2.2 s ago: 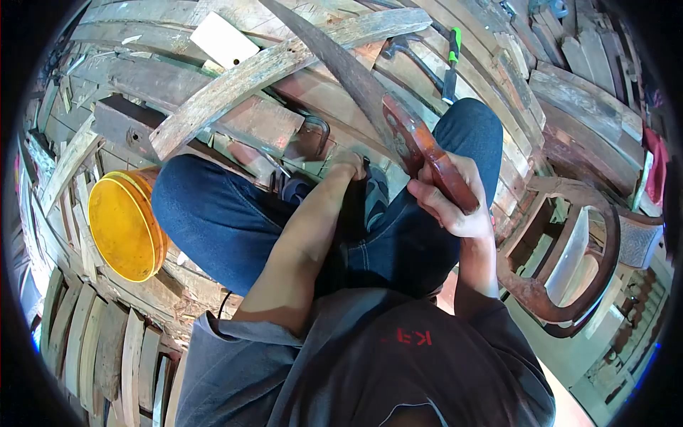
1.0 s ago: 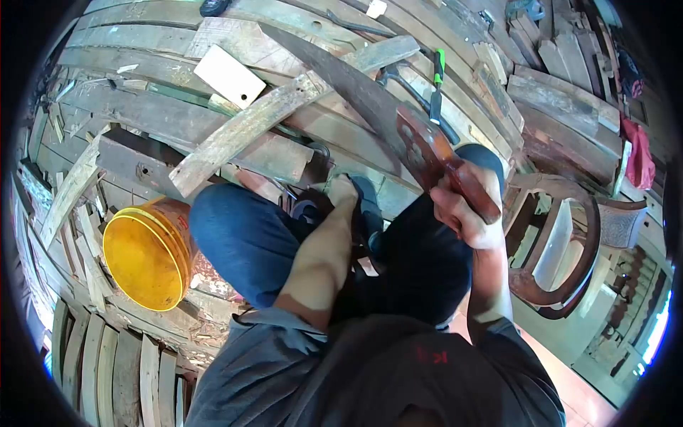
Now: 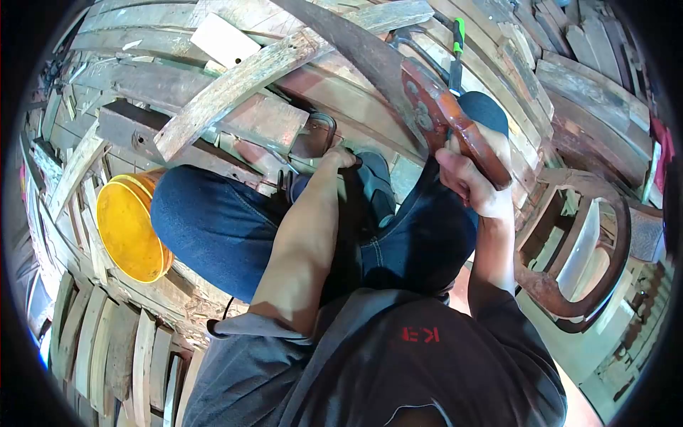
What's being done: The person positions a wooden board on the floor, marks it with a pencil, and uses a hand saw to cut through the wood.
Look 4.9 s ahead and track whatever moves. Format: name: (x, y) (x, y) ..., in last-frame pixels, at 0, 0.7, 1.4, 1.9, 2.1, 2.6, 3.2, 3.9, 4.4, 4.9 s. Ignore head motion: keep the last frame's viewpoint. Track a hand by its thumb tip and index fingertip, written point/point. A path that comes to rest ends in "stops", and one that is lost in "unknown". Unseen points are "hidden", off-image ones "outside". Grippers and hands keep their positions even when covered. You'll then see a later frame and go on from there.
hand saw with reddish-brown wooden handle: (388, 70) (381, 84) (373, 88) (380, 88) (384, 89) (389, 85) (397, 77) (419, 63) (423, 74) (421, 70)
long weathered wooden board: (288, 52) (288, 52) (288, 52) (288, 52) (288, 52) (288, 52) (288, 52) (294, 51) (313, 77) (317, 85)
left hand: (365, 163)/(352, 159) (368, 169)/(363, 157) (372, 164)/(362, 143) (367, 161)/(363, 151) (367, 164)/(362, 154) (370, 165)/(363, 156) (369, 161)/(359, 148) (274, 87)/(261, 42) (281, 110)/(282, 60) (297, 130)/(283, 75)
right hand: (440, 157)/(463, 167) (432, 166)/(453, 178) (427, 171)/(450, 185) (431, 171)/(451, 181) (433, 171)/(453, 180) (437, 171)/(458, 180) (441, 169)/(463, 174) (465, 149)/(483, 153) (476, 165)/(494, 171) (477, 172)/(498, 179)

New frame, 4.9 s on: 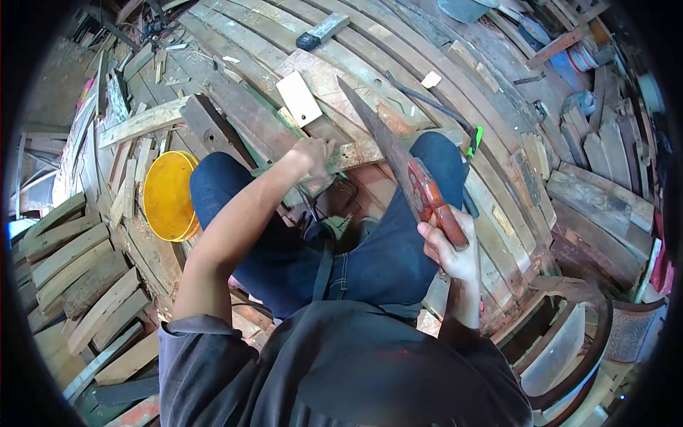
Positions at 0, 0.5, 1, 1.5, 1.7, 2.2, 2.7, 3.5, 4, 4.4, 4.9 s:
hand saw with reddish-brown wooden handle: (397, 158) (396, 173) (426, 153) (405, 146) (402, 144) (400, 137) (390, 133) (379, 143) (375, 130) (377, 131) (375, 109)
long weathered wooden board: (350, 156) (359, 155) (349, 128) (352, 104) (354, 106) (354, 105) (357, 99) stops
left hand: (326, 182)/(330, 141) (336, 179)/(328, 157) (330, 147)/(334, 108) (328, 109)/(334, 79) (335, 114)/(338, 87) (339, 116)/(333, 89) (342, 105)/(342, 89) (347, 109)/(342, 90) (345, 110)/(344, 88) (346, 107)/(343, 89) (344, 102)/(342, 88)
right hand: (420, 226)/(436, 236) (422, 253)/(433, 261) (441, 241)/(450, 248) (417, 230)/(428, 236) (404, 225)/(414, 233) (393, 217)/(403, 224) (386, 208)/(395, 213) (371, 217)/(385, 226) (365, 197)/(376, 208) (370, 199)/(380, 208) (367, 166)/(376, 173)

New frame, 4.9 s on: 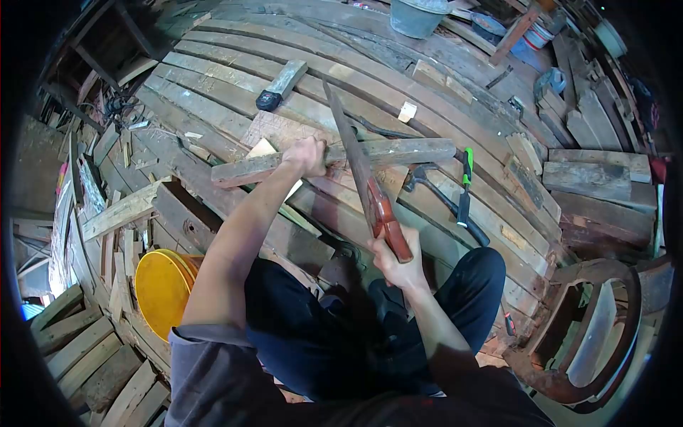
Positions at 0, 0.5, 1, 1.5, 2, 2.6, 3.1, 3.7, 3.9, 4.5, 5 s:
hand saw with reddish-brown wooden handle: (364, 174) (372, 189) (377, 208) (379, 199) (368, 175) (378, 204) (385, 212) (398, 180) (394, 187) (377, 197) (380, 194)
right hand: (371, 244)/(382, 249) (383, 262)/(395, 267) (390, 286)/(403, 291) (397, 277)/(410, 285) (379, 240)/(392, 244) (393, 281)/(407, 291) (402, 298)/(418, 304) (436, 243)/(440, 254) (426, 252)/(430, 261) (405, 264)/(409, 273) (407, 269)/(411, 275)

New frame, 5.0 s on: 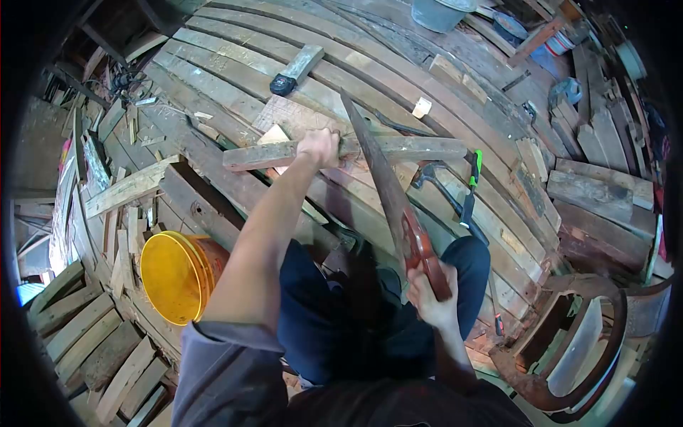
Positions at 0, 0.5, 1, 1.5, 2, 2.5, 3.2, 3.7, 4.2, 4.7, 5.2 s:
hand saw with reddish-brown wooden handle: (393, 197) (380, 158) (379, 155) (392, 195) (388, 189) (377, 162) (388, 192) (378, 156) (388, 200) (390, 200) (374, 155)
right hand: (412, 271)/(415, 277) (392, 222)/(399, 227) (391, 220)/(396, 228) (407, 281)/(415, 286) (404, 266)/(409, 275) (387, 229)/(390, 233) (397, 272)/(403, 279) (383, 225)/(391, 232) (392, 275)/(400, 278) (396, 279)/(405, 289) (378, 224)/(385, 232)

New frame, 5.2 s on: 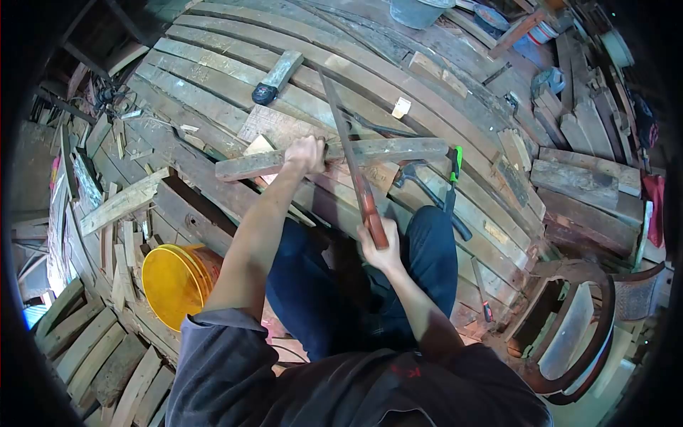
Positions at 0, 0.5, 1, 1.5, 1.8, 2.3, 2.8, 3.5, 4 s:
hand saw with reddish-brown wooden handle: (353, 164) (360, 170) (364, 198) (362, 169) (360, 177) (354, 168) (362, 189) (367, 200) (369, 199)
right hand: (361, 228)/(367, 235) (370, 237)/(374, 243) (369, 268)/(373, 272) (375, 228)/(380, 233) (370, 243)/(375, 248) (364, 230)/(369, 234) (373, 253)/(378, 258) (377, 264)/(382, 272) (377, 272)/(384, 276)

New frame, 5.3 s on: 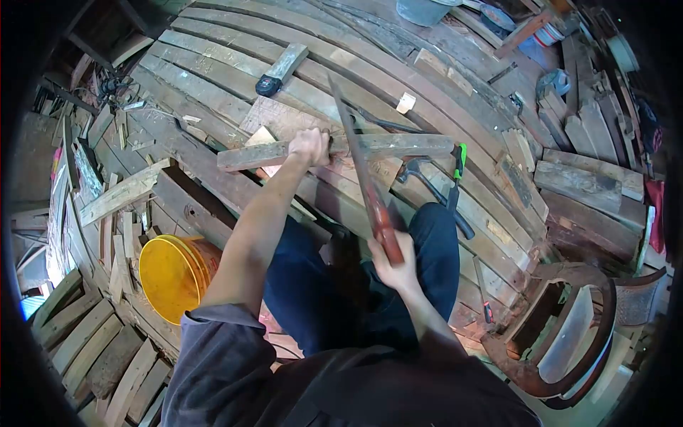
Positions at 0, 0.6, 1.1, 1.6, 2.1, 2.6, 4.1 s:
hand saw with reddish-brown wooden handle: (365, 179) (372, 177) (380, 197) (369, 182) (367, 171) (381, 206) (366, 159)
right hand: (369, 242)/(380, 249) (384, 238)/(393, 251) (393, 265)/(399, 273) (377, 252)/(387, 257) (374, 242)/(381, 245) (389, 285)/(394, 284) (374, 225)/(380, 232)

